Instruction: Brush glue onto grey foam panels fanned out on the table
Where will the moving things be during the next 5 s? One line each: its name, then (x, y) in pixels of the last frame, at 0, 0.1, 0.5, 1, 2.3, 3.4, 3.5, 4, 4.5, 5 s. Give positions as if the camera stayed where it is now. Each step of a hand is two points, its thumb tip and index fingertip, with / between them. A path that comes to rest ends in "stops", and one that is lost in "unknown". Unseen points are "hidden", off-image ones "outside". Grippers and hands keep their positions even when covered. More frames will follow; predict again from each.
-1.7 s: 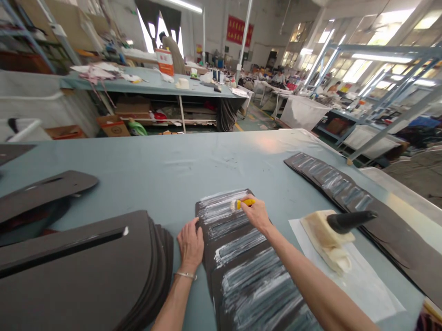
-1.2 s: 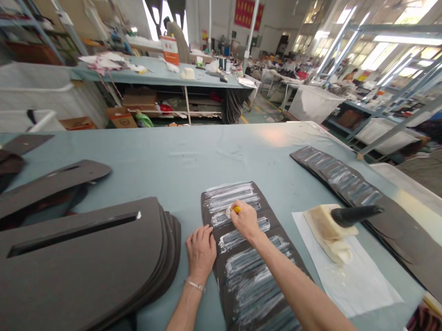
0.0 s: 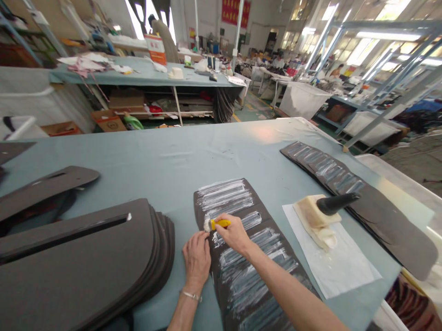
yellow-handled glue brush: (218, 223) (229, 218) (249, 206) (266, 201) (232, 240) (270, 227) (241, 244) (283, 222) (288, 225) (275, 220)
left hand: (206, 241)/(210, 234) (207, 244)/(212, 235) (207, 244)/(211, 235) (208, 244)/(211, 235) (217, 265)/(217, 255) stops
right hand: (221, 223)/(217, 222) (231, 219)/(227, 219) (246, 210)/(242, 209) (270, 203)/(266, 202) (241, 239)/(235, 237) (267, 230)/(263, 229) (248, 245)/(243, 243) (285, 223)/(280, 220) (285, 227)/(281, 227) (276, 222)/(271, 221)

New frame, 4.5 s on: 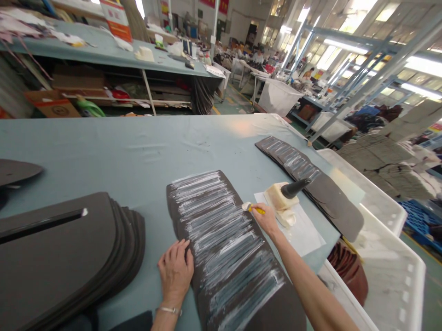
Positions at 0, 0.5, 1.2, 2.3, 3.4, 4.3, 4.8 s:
yellow-handled glue brush: (254, 209) (243, 205) (223, 216) (260, 224) (240, 273) (263, 272) outside
left hand: (188, 253)/(190, 242) (188, 252)/(189, 242) (188, 252)/(189, 242) (198, 283)/(200, 268) (198, 289)/(197, 275) (211, 311)/(208, 296) outside
right hand: (251, 210)/(249, 211) (244, 207)/(240, 207) (225, 218)/(220, 216) (259, 225)/(255, 224) (244, 274)/(238, 272) (265, 277)/(259, 275) outside

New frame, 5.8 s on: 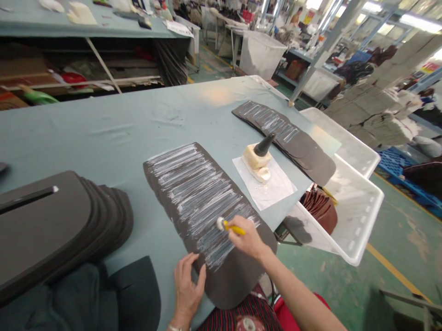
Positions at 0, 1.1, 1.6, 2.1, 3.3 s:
yellow-handled glue brush: (231, 227) (244, 184) (245, 188) (272, 188) (333, 134)
fanned bunch of grey foam panels: (221, 234) (222, 230) (214, 220) (240, 228) (309, 151)
left hand: (202, 266)/(198, 256) (186, 228)/(170, 227) unknown
right hand: (232, 231)/(227, 230) (238, 197)/(236, 190) (237, 200)/(239, 193) (262, 198)/(262, 197) (325, 139)/(327, 138)

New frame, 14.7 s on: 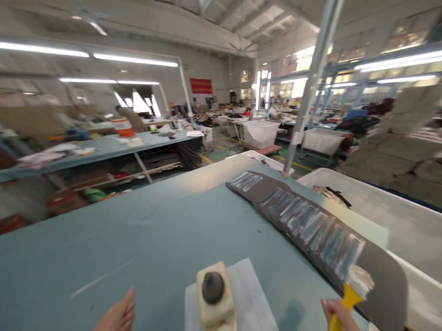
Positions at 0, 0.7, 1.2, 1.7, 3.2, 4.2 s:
yellow-handled glue brush: (349, 302) outside hidden outside hidden outside

